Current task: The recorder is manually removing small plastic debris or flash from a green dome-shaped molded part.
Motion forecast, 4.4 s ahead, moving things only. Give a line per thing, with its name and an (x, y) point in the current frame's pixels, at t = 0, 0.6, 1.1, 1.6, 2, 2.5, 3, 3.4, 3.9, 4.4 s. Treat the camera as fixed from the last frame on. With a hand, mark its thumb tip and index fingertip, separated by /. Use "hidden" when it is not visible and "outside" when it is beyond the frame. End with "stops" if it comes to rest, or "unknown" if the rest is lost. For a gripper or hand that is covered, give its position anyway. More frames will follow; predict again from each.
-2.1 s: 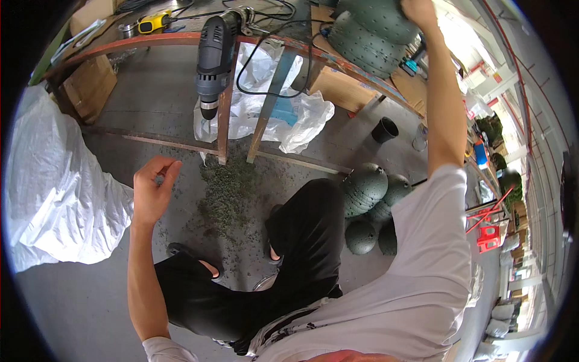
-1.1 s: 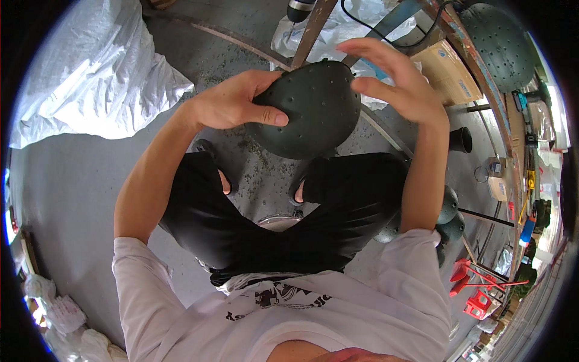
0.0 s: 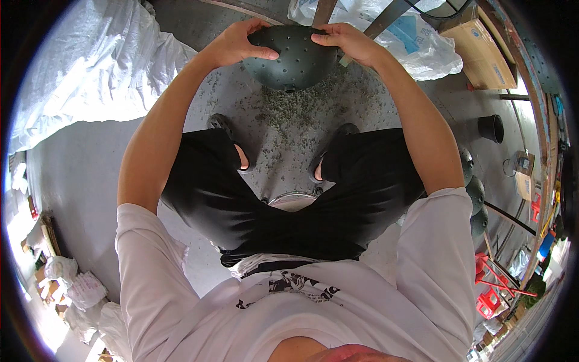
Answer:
left hand: (275, 58)/(271, 27) (272, 54)/(266, 35) (261, 26)/(251, 26) (268, 22)/(261, 23) (279, 31)/(273, 26) (281, 19)/(273, 22) (282, 15)/(272, 18) stops
right hand: (310, 38)/(310, 34) (305, 46)/(307, 39) (311, 20)/(310, 24) (315, 15)/(318, 19) (310, 26)/(304, 31) (305, 15)/(304, 25) (307, 10)/(304, 22) stops

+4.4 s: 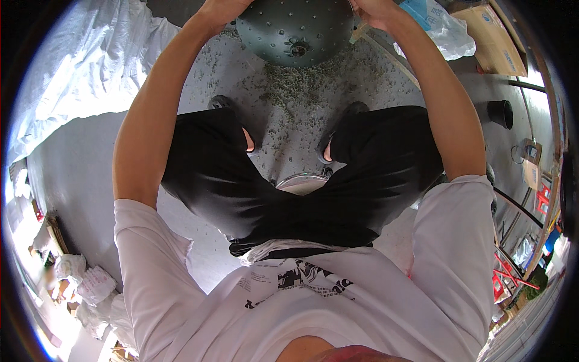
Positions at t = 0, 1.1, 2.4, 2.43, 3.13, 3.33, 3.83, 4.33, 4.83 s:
dark green plastic dome: (295, 25) (290, 26) (288, 42) (287, 42) (286, 43) (295, 41) (298, 37) (298, 29) (301, 22)
left hand: outside outside (251, 51)/(256, 33) (252, 52)/(255, 31) (267, 44)/(266, 26) (274, 42)/(270, 20) (289, 31)/(285, 14) (297, 6)/outside (301, 4)/outside
right hand: outside outside (324, 44)/(314, 27) (323, 44)/(314, 27) (320, 35)/(316, 22) (320, 30)/(313, 22) (317, 24)/(313, 20) (313, 4)/(322, 7) outside

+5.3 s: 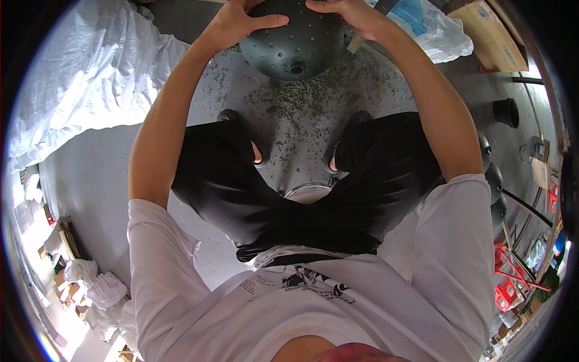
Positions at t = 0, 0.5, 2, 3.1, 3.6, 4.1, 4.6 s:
dark green plastic dome: (291, 37) (283, 37) (284, 36) (286, 38) (284, 54) (295, 50) (297, 52)
left hand: (287, 19)/outside (280, 18)/outside (280, 16)/outside (276, 26)/(248, 4) (272, 59)/(275, 37) (261, 57)/(258, 42) (240, 35)/(236, 36)
right hand: (304, 2)/(313, 12) outside/(303, 10) outside/(301, 10) (295, 6)/(298, 11) (302, 25)/(299, 23) (318, 14)/(315, 21) (312, 14)/(309, 13)

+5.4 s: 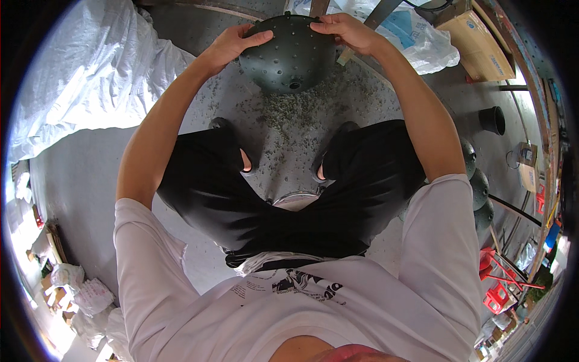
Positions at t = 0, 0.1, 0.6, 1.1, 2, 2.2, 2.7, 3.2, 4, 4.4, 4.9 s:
dark green plastic dome: (288, 54) (288, 53) (284, 50) (289, 47) (285, 48) (286, 47) (285, 45) (285, 40) (289, 61) (283, 56) (284, 66)
left hand: (271, 33)/(267, 39) (274, 36)/(264, 37) (270, 30)/(259, 31) (274, 28)/(261, 29) (275, 22)/(260, 28) (275, 19)/(262, 26) (275, 18)/(261, 25) (272, 8)/(261, 14) (277, 60)/(280, 42) (259, 57)/(266, 42) (278, 65)/(278, 45)
right hand: (310, 29)/(309, 32) (310, 26)/(309, 27) (306, 15)/(313, 18) (308, 15)/(314, 25) (307, 11)/(307, 21) (307, 11)/(305, 18) (306, 10)/(307, 18) outside/(303, 8) (304, 41)/(304, 38) (325, 19)/(314, 32) (307, 28)/(302, 32)

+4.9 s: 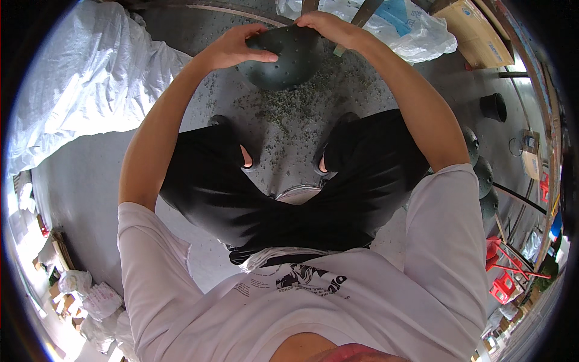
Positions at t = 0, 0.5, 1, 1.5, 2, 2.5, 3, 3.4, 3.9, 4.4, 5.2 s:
dark green plastic dome: (280, 58) (281, 45) (280, 37) (281, 37) (281, 37) (281, 37) (282, 37) (280, 37) (279, 40) (285, 57) (271, 50)
left hand: (273, 58)/(271, 38) (264, 43)/(260, 26) (268, 24)/(257, 15) (270, 22)/(257, 16) (268, 22)/(254, 16) (269, 22)/(257, 16) (270, 20)/(254, 16) (268, 18)/(254, 14) (262, 24)/(255, 15) (276, 56)/(276, 35) (236, 56)/(238, 41)
right hand: (301, 19)/(296, 24) (294, 14)/(305, 20) (296, 4)/(302, 8) (296, 3)/(299, 9) (295, 3)/(300, 9) (298, 2)/(303, 5) (298, 1)/(306, 3) (297, 3)/(301, 8) (295, 7)/(297, 6) (294, 34)/(292, 30) (305, 17)/(298, 29)

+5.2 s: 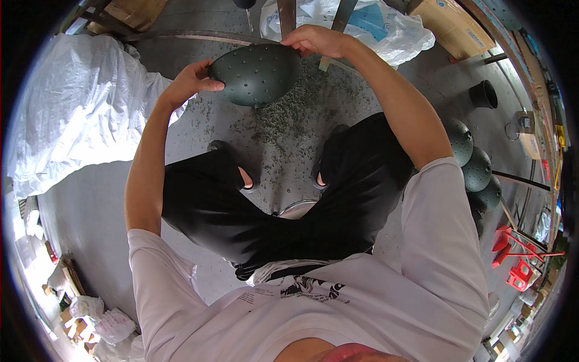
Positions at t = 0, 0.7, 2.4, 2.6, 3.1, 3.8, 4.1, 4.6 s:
dark green plastic dome: (255, 75) (261, 70) (264, 59) (262, 59) (263, 58) (260, 61) (261, 61) (268, 82)
left hand: (223, 85)/(225, 70) (236, 72)/(231, 63) (238, 43)/(233, 48) (237, 44)/(233, 48) (239, 41)/(233, 45) (236, 36)/(232, 43) (238, 43)/(237, 43) (252, 84)/(257, 58)
right hand: (280, 40)/(277, 52) (283, 46)/(286, 43) (279, 24)/(290, 37) (277, 25)/(287, 38) (280, 24)/(287, 37) (278, 18)/(285, 33) (279, 27)/(285, 39) (277, 59)/(282, 56)

